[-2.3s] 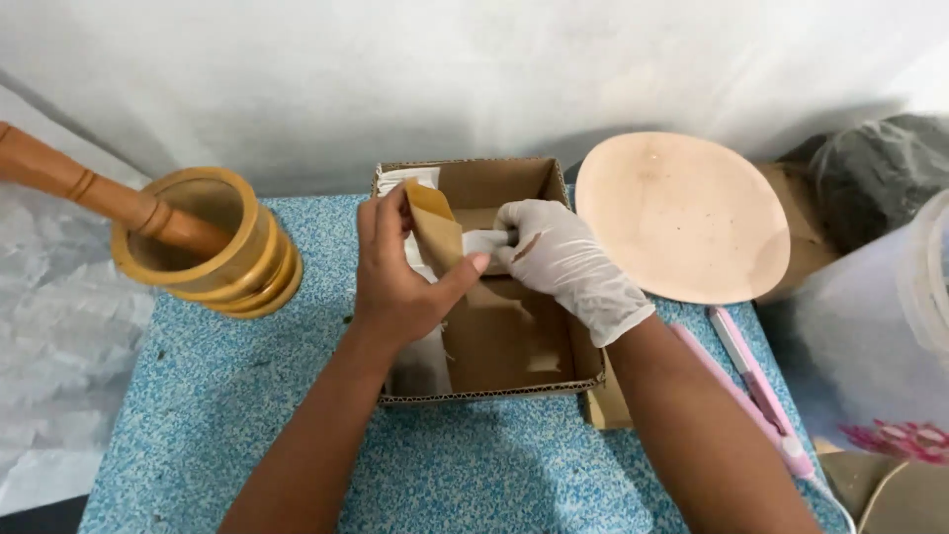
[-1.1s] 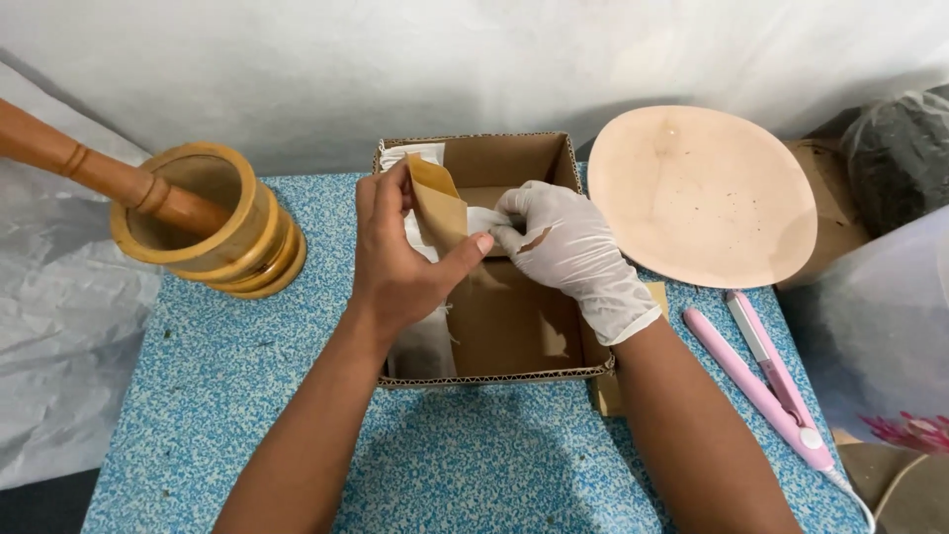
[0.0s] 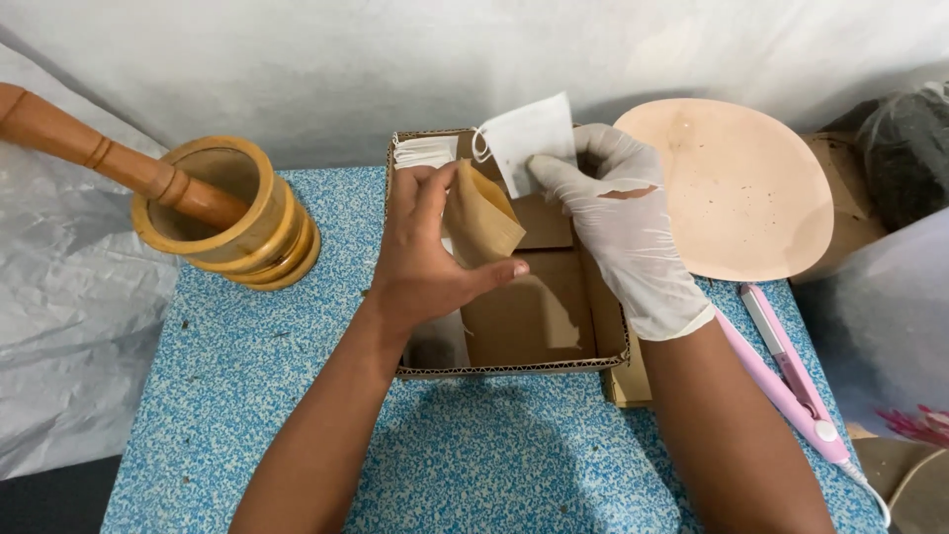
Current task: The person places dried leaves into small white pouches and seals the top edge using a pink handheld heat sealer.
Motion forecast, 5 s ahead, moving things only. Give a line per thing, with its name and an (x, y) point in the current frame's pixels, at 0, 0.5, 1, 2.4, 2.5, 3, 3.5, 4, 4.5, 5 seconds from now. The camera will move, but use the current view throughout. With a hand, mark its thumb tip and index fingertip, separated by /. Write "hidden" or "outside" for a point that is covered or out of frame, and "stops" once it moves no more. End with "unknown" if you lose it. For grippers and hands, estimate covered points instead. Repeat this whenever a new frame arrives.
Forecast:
brown kraft paper sachet: (483, 217) (484, 221) (485, 225) (486, 230) (489, 231) (488, 230) (492, 236) (488, 228) stops
white drawstring tea bag: (531, 144) (537, 140) (515, 147) (495, 166) (506, 168) (510, 174) (511, 188) (507, 184) (503, 186) (489, 187)
left hand: (526, 274)/(463, 166) (524, 273)/(467, 169) (526, 279)/(470, 175) (527, 274)/(473, 186) (522, 277)/(478, 182) (530, 278)/(479, 180) (529, 285)/(478, 180) (530, 276)/(473, 175) (531, 276)/(474, 178) (529, 271)/(471, 187)
right hand: (532, 155)/(543, 153) (535, 151)/(547, 157) (499, 177)/(520, 165) (494, 194)/(506, 157) (497, 190)/(512, 149) (497, 181)/(512, 154) (497, 174)/(520, 142) (494, 174)/(515, 150) (516, 188)/(523, 149) (504, 194)/(517, 153)

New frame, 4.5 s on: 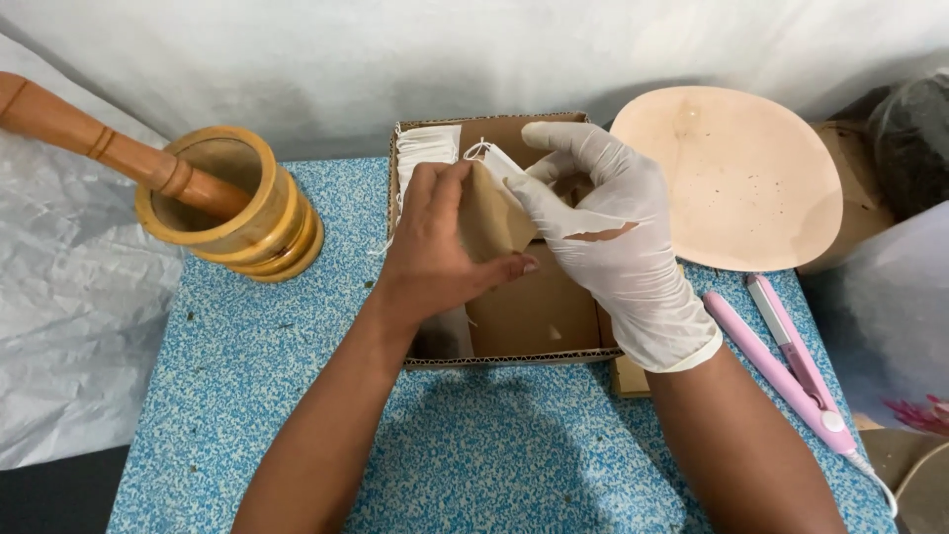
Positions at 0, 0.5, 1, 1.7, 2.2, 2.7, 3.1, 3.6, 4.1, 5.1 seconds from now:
brown kraft paper sachet: (494, 220) (488, 220) (486, 216) (487, 220) (490, 208) (490, 202) stops
white drawstring tea bag: (507, 175) (494, 175) (492, 195) (494, 200) (498, 182) (502, 174) (505, 161) (509, 165) (509, 163) (513, 170)
left hand: (536, 266)/(478, 167) (534, 261)/(475, 177) (521, 255)/(481, 167) (519, 254)/(483, 165) (521, 272)/(474, 151) (520, 261)/(474, 156) (518, 254)/(470, 156) (531, 256)/(468, 149) (526, 260)/(467, 158) (521, 262)/(466, 156)
right hand: (521, 176)/(528, 137) (509, 182)/(521, 141) (482, 221)/(485, 143) (495, 228)/(478, 143) (507, 201)/(499, 118) (505, 207)/(507, 110) (497, 216)/(517, 100) (512, 198)/(512, 100) (504, 212)/(508, 97) (514, 212)/(503, 109)

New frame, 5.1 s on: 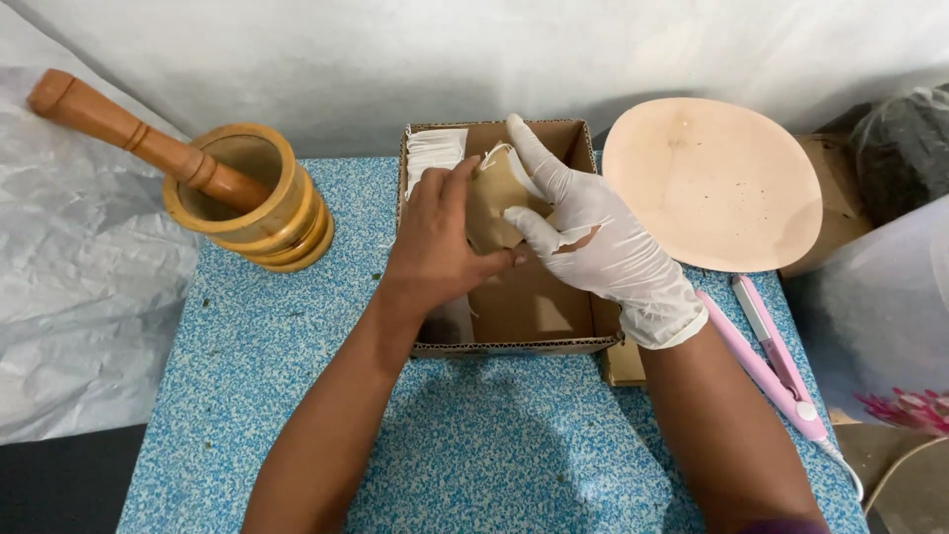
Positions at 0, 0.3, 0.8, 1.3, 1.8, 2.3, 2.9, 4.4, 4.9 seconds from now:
white drawstring tea bag: (520, 172) (520, 175) (513, 180) (516, 168) (499, 197) (525, 179) (554, 164) (531, 193) hidden
left hand: (525, 257)/(476, 159) (527, 257)/(477, 166) (523, 263)/(476, 171) (521, 264)/(475, 169) (518, 251)/(475, 167) (511, 256)/(483, 168) (492, 221)/(483, 170) (508, 257)/(483, 178) (511, 261)/(487, 165)
right hand: (521, 210)/(513, 117) (521, 212)/(511, 122) (509, 222)/(495, 128) (515, 213)/(515, 112) (503, 217)/(487, 131) (521, 211)/(519, 101) (541, 196)/(553, 77) (527, 228)/(522, 109) (530, 213)/(546, 99)

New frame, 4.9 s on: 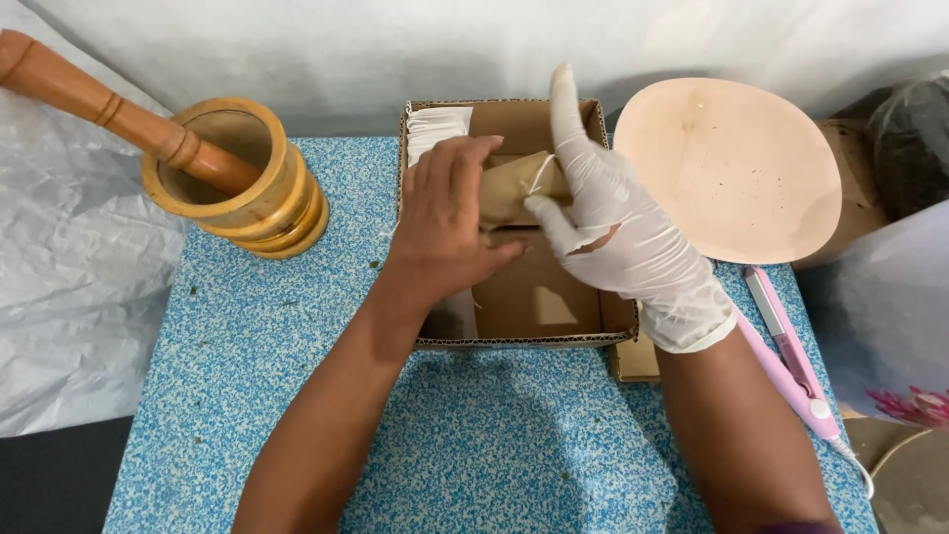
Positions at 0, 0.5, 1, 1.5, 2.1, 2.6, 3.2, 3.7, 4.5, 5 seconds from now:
brown kraft paper sachet: (513, 190) (507, 184) (506, 180) (524, 204) (515, 196) (517, 196) (508, 193) (516, 211) (519, 203) (475, 205)
left hand: (520, 249)/(497, 146) (523, 237)/(486, 136) (534, 240)/(469, 115) (540, 269)/(515, 147) (548, 260)/(496, 144) (545, 260)/(497, 145) (544, 235)/(468, 128) (522, 221)/(505, 199) (493, 186)/(483, 167) (474, 198)/(483, 199)
right hand: (544, 199)/(567, 73) (538, 198)/(571, 61) (534, 192)/(574, 57) (544, 161)/(586, 66) (539, 181)/(545, 83) (565, 195)/(558, 77) (545, 187)/(542, 98) (542, 207)/(520, 138) (552, 194)/(539, 126) (518, 234)/(484, 182)

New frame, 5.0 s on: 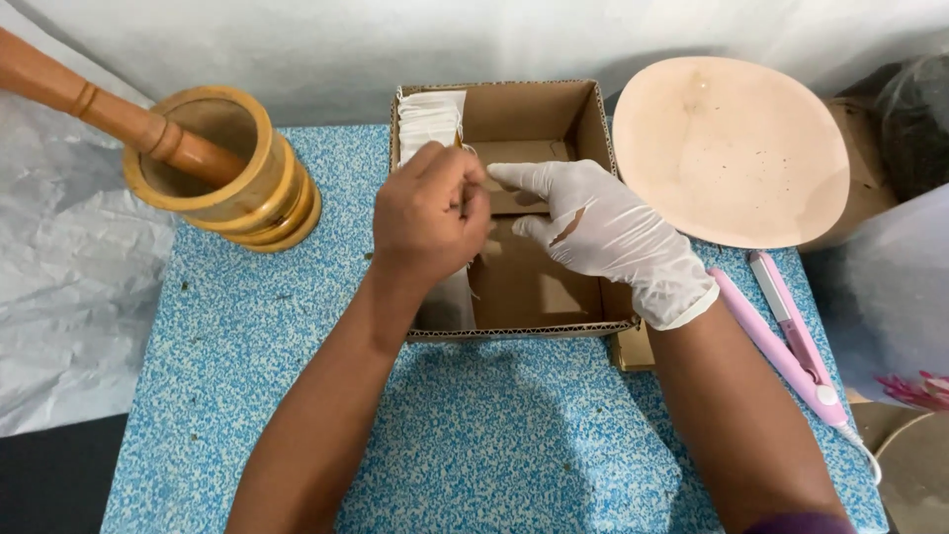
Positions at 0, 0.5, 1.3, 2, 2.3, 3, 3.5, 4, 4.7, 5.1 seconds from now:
brown kraft paper sachet: (472, 193) (462, 216) (457, 196) (471, 204) (471, 204) (471, 204) (471, 204) (471, 204) (471, 204) (457, 192)
pink handheld heat sealer: (783, 343) (783, 343) (783, 343) (783, 343) (783, 343) (783, 343) (811, 359) (854, 352) (706, 206) (569, 146)
left hand: (469, 184)/(478, 185) (461, 189)/(439, 145) (443, 169)/(417, 133) (510, 244)/(489, 143) (512, 244)/(481, 128) (745, 268)/(748, 216) (758, 340)/(793, 307) (802, 338)/(834, 294) (626, 207)/(665, 148) (466, 210)/(402, 137)
right hand: (516, 221)/(480, 168) (503, 235)/(472, 179) (503, 243)/(471, 179) (507, 238)/(483, 176) (508, 230)/(489, 159) (795, 248)/(809, 196) (777, 372)/(811, 322) (825, 372)/(842, 315) (655, 225)/(682, 137) (543, 181)/(540, 112)

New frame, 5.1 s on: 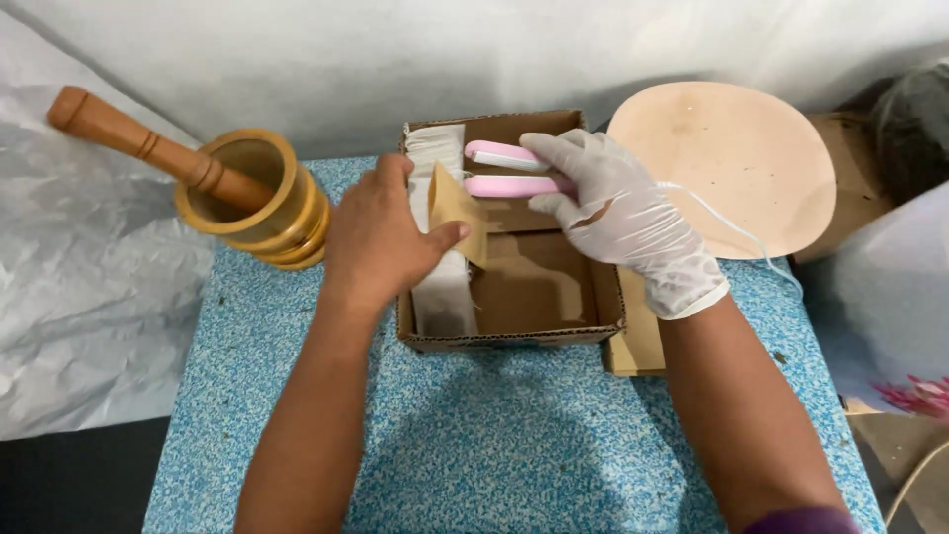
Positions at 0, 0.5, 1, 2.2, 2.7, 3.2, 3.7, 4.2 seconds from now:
brown kraft paper sachet: (458, 215) (490, 209) (499, 212) (508, 213) stops
pink handheld heat sealer: (552, 174) (582, 175) (579, 185) (563, 187) stops
left hand: (463, 230)/(409, 169) (461, 207)/(463, 162) (485, 195)/(457, 154) (494, 202)/(479, 207) (493, 202)/(490, 199) stops
right hand: (532, 204)/(527, 145) (583, 199)/(559, 136) (572, 205)/(552, 166) (556, 201)/(545, 154) stops

